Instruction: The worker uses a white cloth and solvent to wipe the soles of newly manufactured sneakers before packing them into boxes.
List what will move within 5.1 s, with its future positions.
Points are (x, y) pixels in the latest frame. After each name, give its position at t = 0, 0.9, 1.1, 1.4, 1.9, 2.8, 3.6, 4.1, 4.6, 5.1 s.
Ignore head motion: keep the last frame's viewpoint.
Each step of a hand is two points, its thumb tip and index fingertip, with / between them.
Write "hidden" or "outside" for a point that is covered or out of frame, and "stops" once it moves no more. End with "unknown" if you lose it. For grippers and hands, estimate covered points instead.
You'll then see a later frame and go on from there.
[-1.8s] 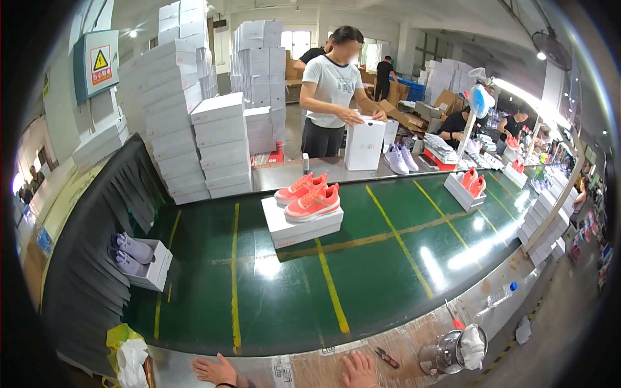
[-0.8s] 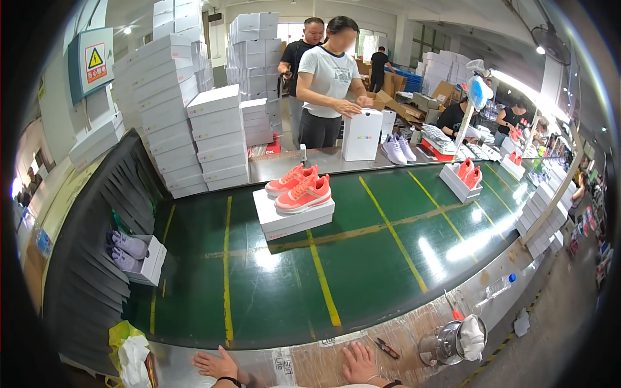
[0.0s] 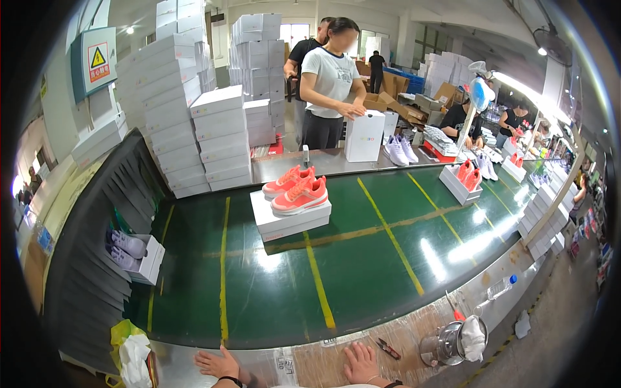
pair of coral sneakers: (296, 189) (296, 189) (296, 189) (296, 189) (296, 189) (296, 189) (296, 189) (296, 189) (296, 189) (249, 195)
white shoebox with lid: (289, 215) (289, 215) (289, 215) (289, 215) (289, 215) (289, 215) (289, 215) (289, 215) (289, 215) (253, 220)
left hand: (221, 350)/(198, 354) (222, 351)/(199, 355) (224, 349)/(201, 353) (221, 350)/(198, 354) (221, 345)/(198, 350) (233, 330)/(207, 324) (225, 333)/(203, 327) (227, 332)/(210, 324) (250, 262)/(250, 271) (230, 232)/(222, 218)

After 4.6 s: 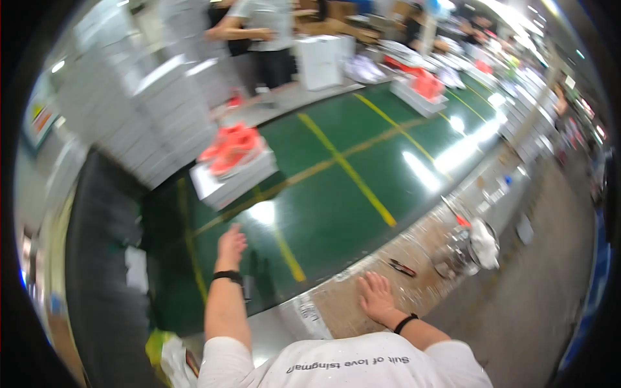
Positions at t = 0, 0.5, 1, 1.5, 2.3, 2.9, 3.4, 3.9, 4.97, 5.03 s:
pair of coral sneakers: (231, 149) (211, 158) (217, 175) (243, 234) (236, 246) (225, 247) (229, 247) (229, 245) (254, 278) (254, 283)
white shoebox with lid: (234, 178) (218, 182) (225, 201) (251, 259) (233, 270) stops
white cloth: (484, 243) (484, 243) (484, 243) (484, 243) (470, 227) (470, 225) (471, 229) (469, 231) (465, 221) (466, 220)
left hand: (235, 223)/(239, 232) (207, 202)/(195, 192) (202, 216)/(211, 216) (224, 272)/(231, 271) (241, 273)/(233, 264) (265, 236)/(254, 225) (231, 281)/(222, 245) (234, 281)/(228, 244) (220, 295)/(231, 269) (220, 299)/(233, 274)

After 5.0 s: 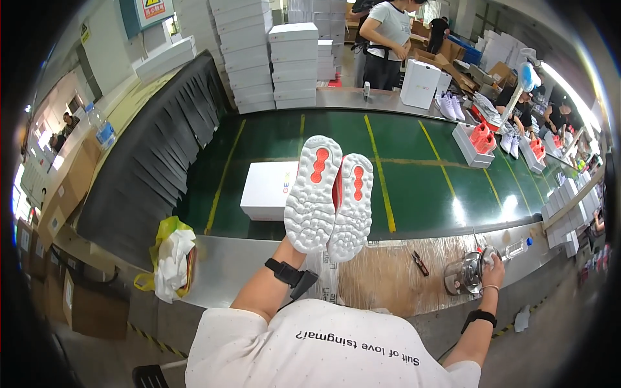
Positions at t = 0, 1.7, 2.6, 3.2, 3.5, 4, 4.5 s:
pair of coral sneakers: (329, 199) (339, 212) (303, 187) (257, 171) (260, 174) (254, 176) (254, 176)
white cloth: (489, 256) (350, 190) (326, 277) (374, 283) (399, 267) (478, 264) (484, 269)
left hand: (301, 192)/(320, 182) (312, 201)/(318, 183) (268, 187)/(280, 173) (240, 198)/(254, 160) (239, 198)/(243, 171) (299, 257)/(292, 237) (361, 327)/(370, 321)
right hand: (489, 267)/(493, 256) (370, 219)/(365, 195) (351, 286)/(337, 273) (381, 292)/(380, 278) (407, 280)/(409, 265) (483, 277)/(487, 268) (409, 366)/(410, 365)

